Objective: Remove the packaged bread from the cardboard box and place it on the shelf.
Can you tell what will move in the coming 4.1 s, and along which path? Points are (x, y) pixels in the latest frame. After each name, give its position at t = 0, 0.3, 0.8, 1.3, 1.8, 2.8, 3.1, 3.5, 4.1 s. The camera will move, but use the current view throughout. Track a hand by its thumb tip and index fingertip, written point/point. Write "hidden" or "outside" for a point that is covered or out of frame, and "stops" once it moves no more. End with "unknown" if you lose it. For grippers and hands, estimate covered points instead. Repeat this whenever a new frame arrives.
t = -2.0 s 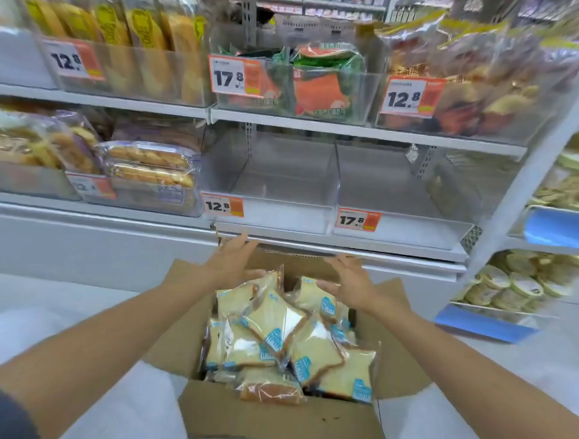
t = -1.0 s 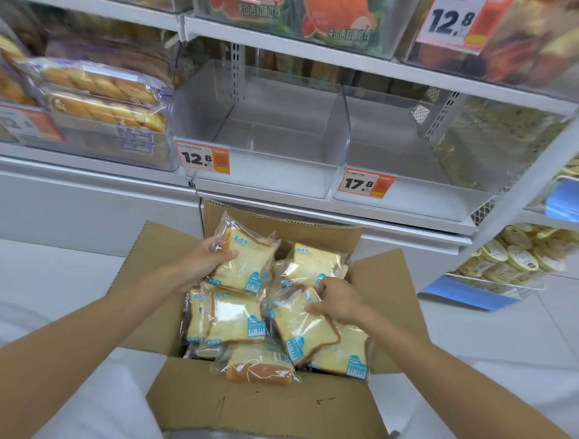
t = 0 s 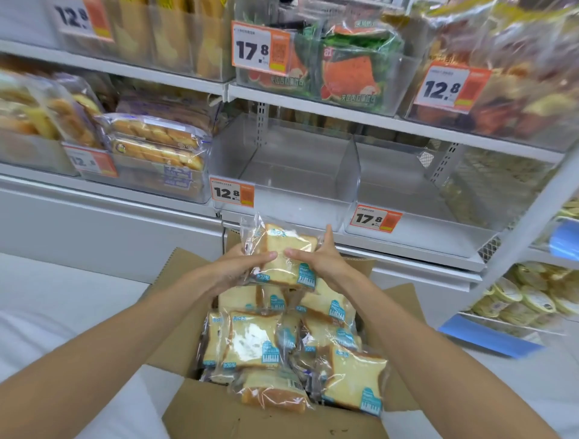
wrapped toast slice with blue label: (285, 256) (280, 216) (276, 155) (261, 156) (256, 153) (265, 157) stops
wrapped toast slice with blue label: (326, 301) (326, 301) (326, 301) hidden hidden (324, 299) (324, 288) (242, 273) (218, 274)
wrapped toast slice with blue label: (252, 340) (252, 340) (252, 340) (252, 340) (252, 340) (252, 340) (252, 340) (252, 340) (267, 288)
left hand: (281, 258)/(258, 243) (270, 212)/(257, 213) (237, 141)/(225, 132) (216, 145)/(218, 140) (214, 147)/(217, 140) (256, 283)/(255, 279) (267, 274)/(265, 270) (246, 273)/(233, 264) (219, 262)/(211, 259)
right hand: (279, 254)/(326, 224) (282, 220)/(311, 206) (284, 158)/(285, 154) (260, 159)/(287, 144) (260, 170)/(263, 133) (333, 302)/(349, 319) (338, 288)/(346, 282) (279, 291)/(287, 278) (280, 290)/(283, 272)

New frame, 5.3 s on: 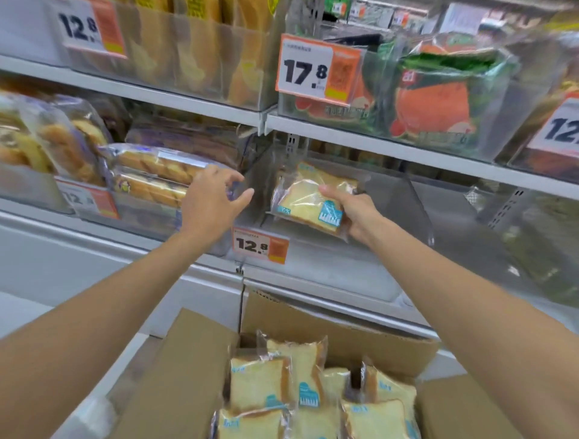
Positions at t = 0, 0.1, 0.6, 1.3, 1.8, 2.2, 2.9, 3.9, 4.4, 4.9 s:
wrapped toast slice with blue label: (312, 201) (300, 200) (285, 213) (282, 210) (292, 213) (292, 213) (292, 213) (292, 213) hidden hidden
wrapped toast slice with blue label: outside outside outside outside outside outside outside (355, 381) (337, 224) (282, 231)
wrapped toast slice with blue label: (375, 423) (375, 423) (375, 423) (375, 423) (375, 423) (375, 423) (321, 383) (306, 344) hidden hidden
left hand: (250, 189)/(241, 181) (242, 196)/(240, 184) (239, 201)/(241, 189) (240, 201)/(240, 190) (297, 323)/(293, 316) (291, 376)/(292, 371) (316, 406)/(299, 389) (329, 379)/(321, 333) (269, 244)/(244, 195) (235, 211)/(231, 188)
right hand: (316, 190)/(326, 196) (302, 196)/(310, 199) (285, 219)/(303, 177) (282, 222)/(291, 175) (364, 336)/(359, 325) (371, 420)/(357, 380) outside/(403, 412) (356, 382)/(345, 308) (341, 228)/(346, 180) (275, 233)/(282, 195)

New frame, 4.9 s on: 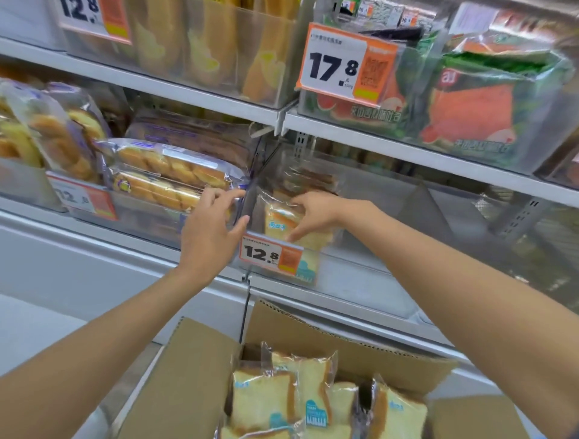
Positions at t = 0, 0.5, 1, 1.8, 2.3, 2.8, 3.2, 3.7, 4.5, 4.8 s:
wrapped toast slice with blue label: (294, 240) (293, 244) (309, 250) (309, 250) (309, 250) (309, 250) (309, 250) hidden hidden hidden
wrapped toast slice with blue label: (309, 385) (309, 385) (309, 385) (354, 385) (291, 392) (291, 397) (291, 276) (317, 217) (334, 231) (317, 229)
wrapped toast slice with blue label: (398, 415) (398, 415) (398, 415) (398, 415) (393, 421) (396, 427) (419, 271) (393, 232) (378, 238) (375, 238)
left hand: (245, 216)/(241, 191) (247, 216)/(242, 191) (279, 366)/(279, 356) (330, 393)/(297, 346) (305, 390)/(279, 371) (299, 389)/(280, 371) (291, 272)/(269, 254) (317, 217)/(311, 196) (343, 231)/(351, 181) (330, 242)/(319, 200)
right hand: (286, 240)/(293, 199) (287, 211)/(288, 191) (368, 401)/(362, 372) (389, 393)/(385, 378) (412, 433)/(405, 382) (405, 438)/(403, 409) (429, 286)/(455, 274) (396, 229)/(416, 223) (377, 233)/(391, 223) (372, 238)/(388, 229)

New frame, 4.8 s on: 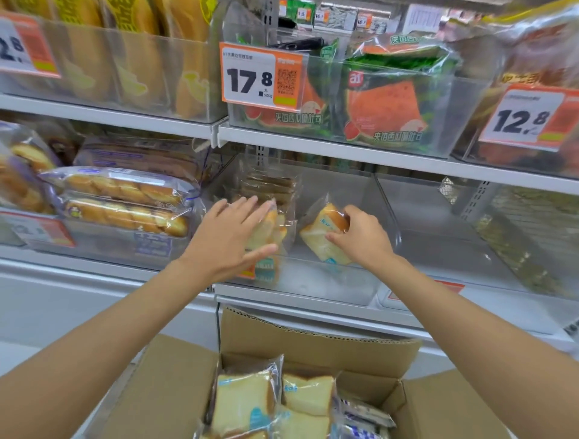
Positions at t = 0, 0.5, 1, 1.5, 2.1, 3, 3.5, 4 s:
wrapped toast slice with blue label: (265, 231) (264, 237) (263, 235) (260, 233) (261, 232) (255, 242) (248, 247) (248, 247)
wrapped toast slice with blue label: (327, 234) (319, 238) (327, 210) (317, 203) (324, 201) stops
left hand: (275, 242)/(267, 204) (278, 233)/(274, 208) (269, 206)/(255, 226) (265, 207)/(250, 226) (253, 228)/(261, 205) (243, 222)/(241, 203) (267, 250)/(270, 247) (244, 396)/(252, 396)
right hand: (325, 233)/(339, 223) (321, 248)/(331, 229) (332, 202)/(333, 190) (317, 207)/(322, 176) (283, 222)/(284, 218) (260, 222)/(277, 203) (320, 250)/(315, 244) (310, 431)/(314, 401)

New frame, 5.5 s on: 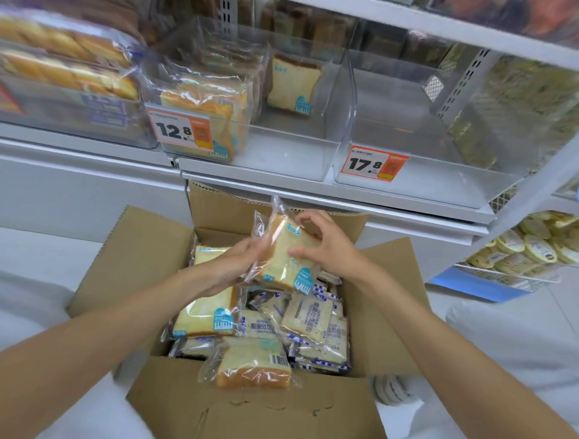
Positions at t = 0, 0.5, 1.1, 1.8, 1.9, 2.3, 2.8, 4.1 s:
wrapped toast slice with blue label: (288, 255) (283, 166) (291, 101) (294, 104) stops
wrapped toast slice with blue label: (272, 262) (272, 262) (272, 262) (272, 262) (272, 262) (272, 262) (270, 268) (168, 262)
left hand: (283, 234)/(275, 244) (264, 199)/(257, 126) (238, 77)/(233, 88) (237, 77)/(238, 81) (236, 78)/(237, 83) (245, 98)/(237, 106) (212, 245)/(215, 249) (164, 241)/(151, 240)
right hand: (288, 254)/(290, 223) (282, 179)/(293, 134) (294, 104)/(301, 72) (281, 118)/(295, 54) (280, 114)/(292, 54) (294, 118)/(292, 99) (284, 270)/(288, 247) (220, 300)/(229, 272)

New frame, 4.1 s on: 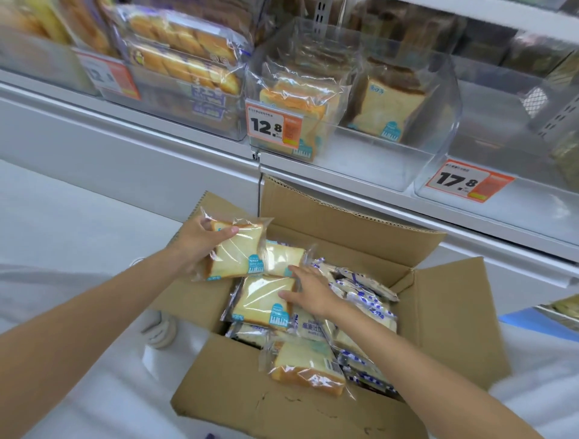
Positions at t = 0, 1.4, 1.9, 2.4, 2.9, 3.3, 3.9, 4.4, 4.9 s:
wrapped toast slice with blue label: (264, 301) (351, 198) (394, 109) (379, 126) stops
wrapped toast slice with blue label: (282, 258) (282, 258) (282, 258) (282, 258) (282, 258) (282, 258) (282, 258) (276, 269) (280, 259)
left hand: (238, 229)/(225, 226) (358, 186)/(353, 122) (328, 82)/(329, 62) (327, 92)/(324, 85) (326, 92)/(322, 87) (327, 92)/(323, 87) (267, 201)/(268, 212) (240, 223)/(241, 229) (274, 250)/(254, 224)
right hand: (278, 294)/(287, 268) (343, 210)/(356, 149) (394, 122)/(417, 71) (373, 140)/(385, 73) (374, 137)/(372, 78) (357, 140)/(367, 77) (318, 245)/(312, 224) (276, 274)/(286, 258) (279, 272)/(298, 242)

